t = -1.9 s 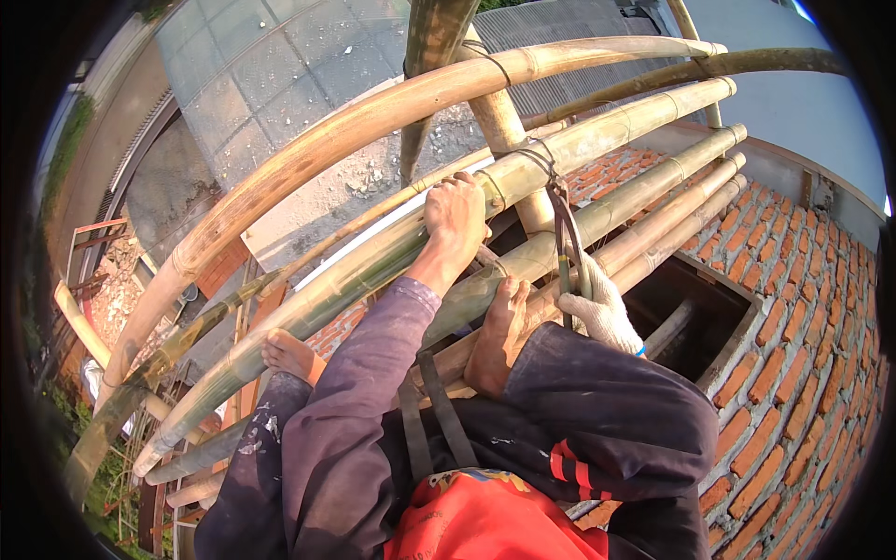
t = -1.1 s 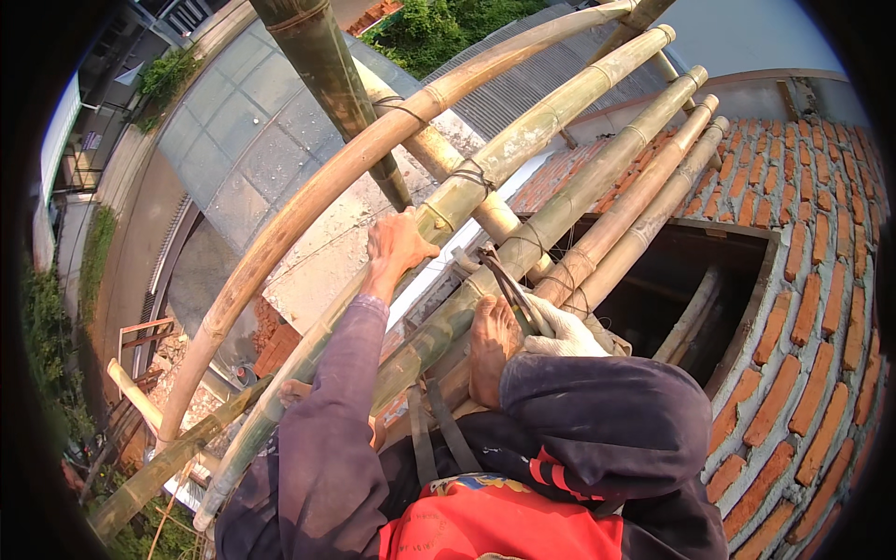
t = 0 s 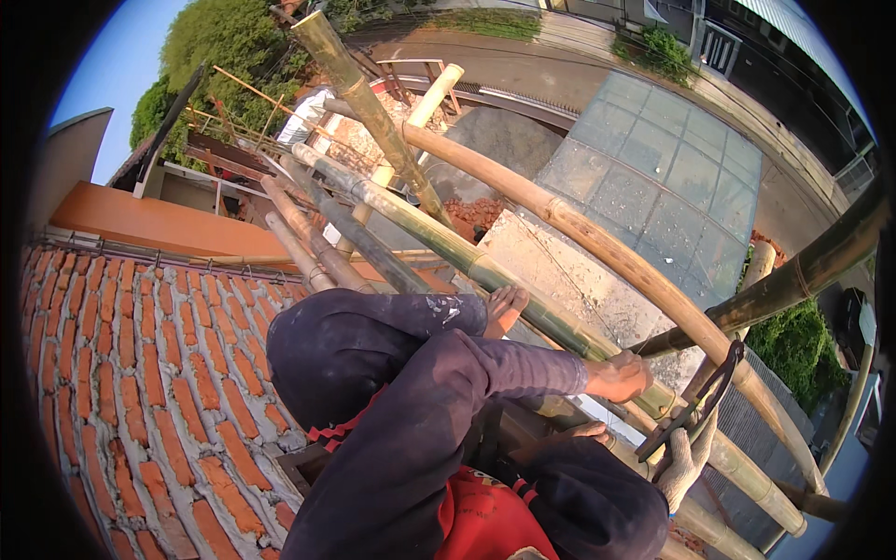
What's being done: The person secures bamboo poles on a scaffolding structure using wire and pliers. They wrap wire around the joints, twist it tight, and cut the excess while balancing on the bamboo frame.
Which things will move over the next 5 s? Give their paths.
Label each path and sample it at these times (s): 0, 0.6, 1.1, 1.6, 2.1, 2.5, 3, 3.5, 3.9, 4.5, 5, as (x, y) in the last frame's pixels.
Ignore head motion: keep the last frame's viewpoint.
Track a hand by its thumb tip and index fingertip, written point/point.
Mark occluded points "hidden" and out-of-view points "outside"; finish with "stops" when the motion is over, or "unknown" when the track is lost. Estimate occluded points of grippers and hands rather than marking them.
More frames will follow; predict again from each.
long metal pincer pliers: (696, 399) (692, 394) (574, 243) (393, 291) (389, 318) (402, 327) (390, 317) (392, 313) (386, 323) (411, 232) (526, 261)
left hand: (624, 377)/(637, 370) (643, 389)/(640, 383) (498, 243)/(499, 245) (380, 274)/(397, 277) (376, 296)/(386, 303) (395, 305)/(402, 315) (398, 307)/(394, 318) (398, 311)/(390, 320) (391, 309)/(392, 317) (409, 215)/(424, 221) (442, 290)/(457, 292)
right hand: (680, 426)/(710, 398) (667, 427)/(690, 397) (600, 313)/(600, 240) (389, 299)/(384, 273) (423, 297)/(435, 264) (421, 299)/(433, 262) (421, 298)/(435, 259) (421, 296)/(435, 258) (418, 297)/(435, 260) (406, 262)/(433, 212) (528, 287)/(546, 263)

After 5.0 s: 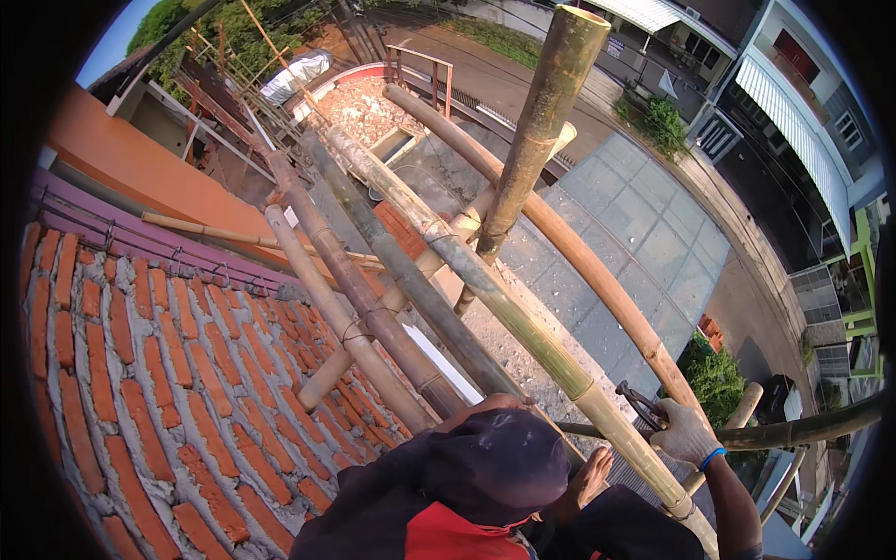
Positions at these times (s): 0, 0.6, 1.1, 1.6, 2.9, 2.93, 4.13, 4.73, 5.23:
long metal pincer pliers: (648, 410) (583, 311) (571, 346) (569, 333) (511, 338) (511, 337) (524, 326) (534, 369) (539, 385)
bunch of metal nails: hidden (473, 442) (471, 448) (459, 456) (424, 504) (425, 511) (467, 529) (461, 534) (462, 536)
left hand: (537, 405)/(542, 403) (468, 435)/(468, 418) (468, 440)/(471, 429) (446, 446)/(453, 437) (421, 506)/(421, 499) (422, 508)/(422, 501) (449, 529)/(452, 522) (444, 530)/(449, 526) (450, 527)/(456, 522)
right hand: (657, 439)/(659, 412) (598, 335)/(582, 318) (587, 354)/(567, 350) (567, 348)/(574, 347) (513, 362)/(520, 356) (513, 359)/(519, 353) (521, 350)/(531, 334) (541, 384)/(533, 376) (544, 395)/(547, 384)

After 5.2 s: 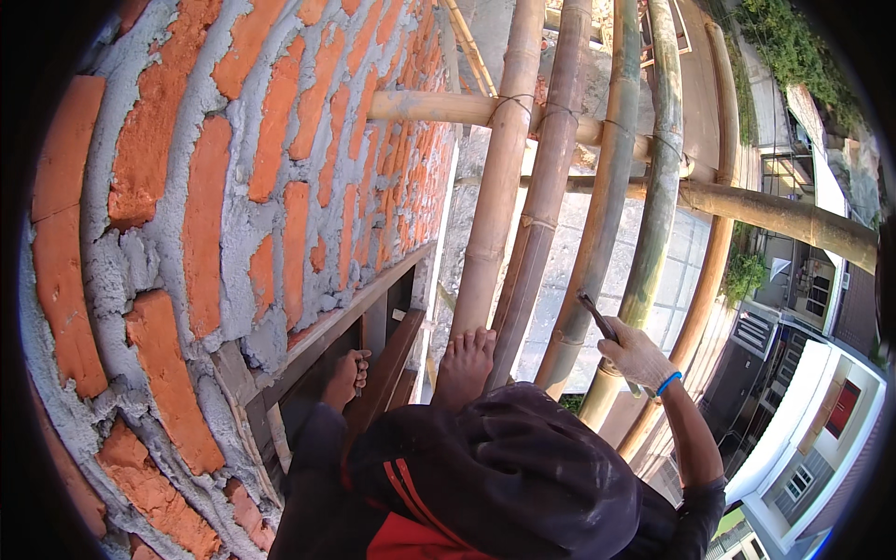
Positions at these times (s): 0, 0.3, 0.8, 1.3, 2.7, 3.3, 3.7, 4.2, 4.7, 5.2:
long metal pincer pliers: (608, 333) (610, 335) (609, 343) (611, 338) (609, 342) (603, 344) (605, 344) (600, 301) (591, 244) (609, 277)
bunch of metal nails: (358, 371) (359, 366) (347, 356) (331, 352) (310, 344) (310, 343) (316, 339) (328, 337) (340, 335) hidden
left hand: (357, 352)/(366, 353) (356, 345)/(362, 346) (342, 340)/(340, 334) (328, 343)/(325, 334) (310, 339)/(306, 331) (308, 337)/(304, 329) (313, 330)/(311, 324) (329, 325)/(327, 317) (340, 323)/(338, 317) (331, 322)/(329, 318)
right hand: (606, 346)/(610, 339) (607, 347)/(607, 338) (607, 354)/(602, 343) (604, 355)/(605, 338) (591, 358)/(604, 334) (589, 361)/(602, 337) (593, 361)/(605, 344) (592, 368)/(603, 344) (593, 282)/(599, 250) (606, 304)/(610, 271)

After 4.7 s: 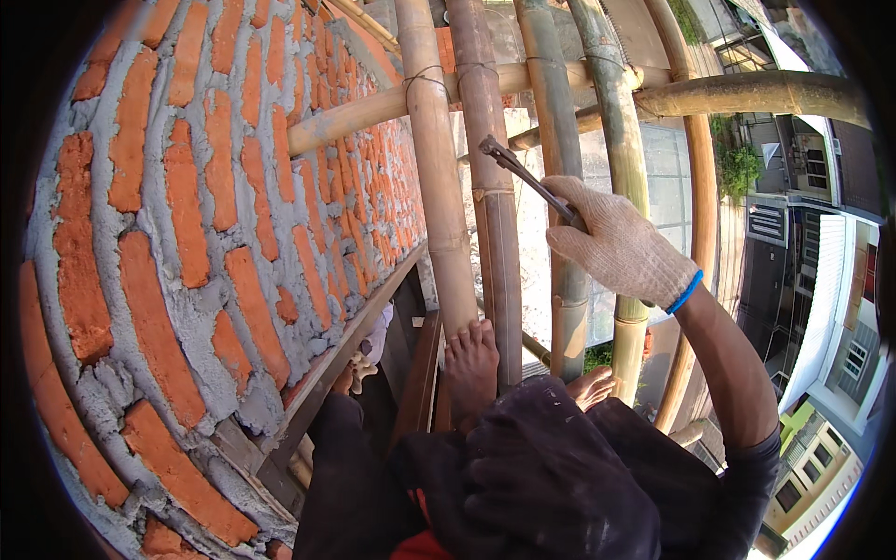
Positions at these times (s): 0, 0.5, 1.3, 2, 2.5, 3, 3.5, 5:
long metal pincer pliers: (549, 196) (585, 224) (580, 246) (720, 184) hidden hidden hidden hidden
left hand: (351, 355)/(348, 350) (343, 357)/(340, 353) (387, 362)/(388, 358) outside outside/(663, 557) (727, 505)/(713, 492) (718, 503)/(703, 497) (768, 428)/(764, 425)
right hand: (564, 238)/(562, 199) (590, 256)/(585, 217) (595, 277)/(589, 233) (708, 267)/(692, 215) unknown

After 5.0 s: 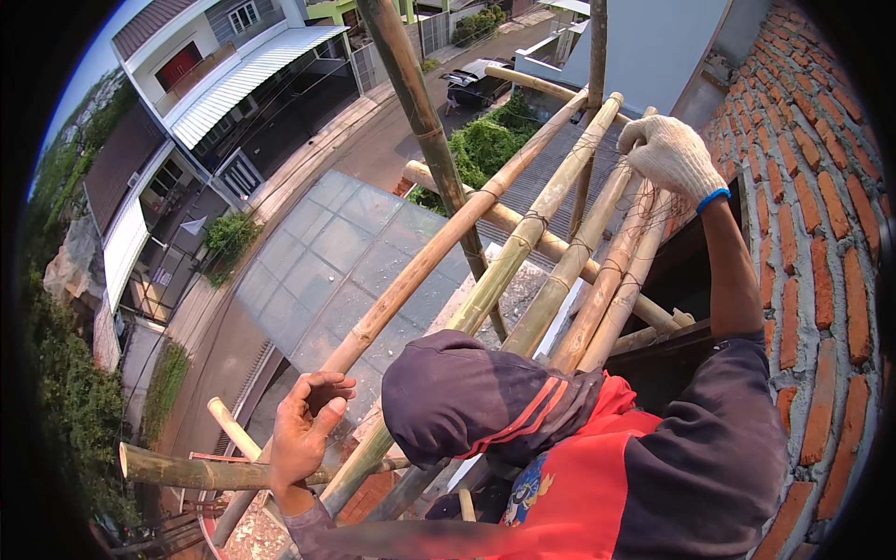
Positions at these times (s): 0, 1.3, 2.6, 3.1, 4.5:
tangled bundle of thin tie wire: (616, 203) (305, 529) (318, 528) (320, 516) (352, 549)
left hand: (341, 401)/(341, 378) (326, 530)/(310, 514) (326, 536)/(320, 524) (325, 532)/(322, 519) outside/(336, 557)
right hand: (640, 158)/(627, 151) (333, 535)/(305, 557) (328, 478)/(323, 472) (330, 493)/(322, 485) (424, 416)/(430, 421)

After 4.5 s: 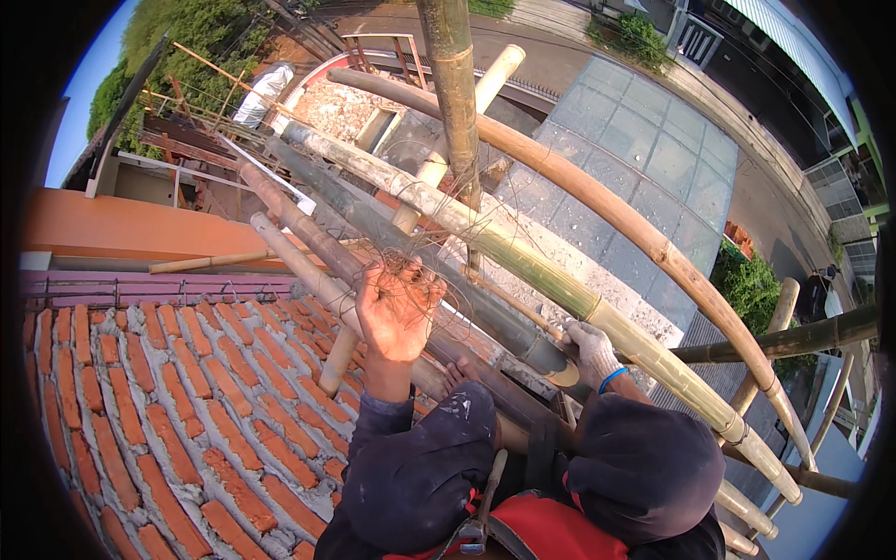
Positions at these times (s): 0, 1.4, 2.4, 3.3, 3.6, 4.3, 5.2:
tangled bundle of thin tie wire: (409, 273) (499, 311) (395, 298) (263, 318) (296, 271) (414, 267) (279, 338)
left hand: (367, 264)/(390, 252) (470, 296)/(504, 271) (377, 270)/(389, 272) (256, 288)/(260, 288) (267, 268)/(270, 266) (380, 238)/(387, 242) (283, 304)/(283, 298)
right hand: (571, 322)/(564, 327) (596, 337)/(593, 317) (770, 242)/(758, 287) unknown

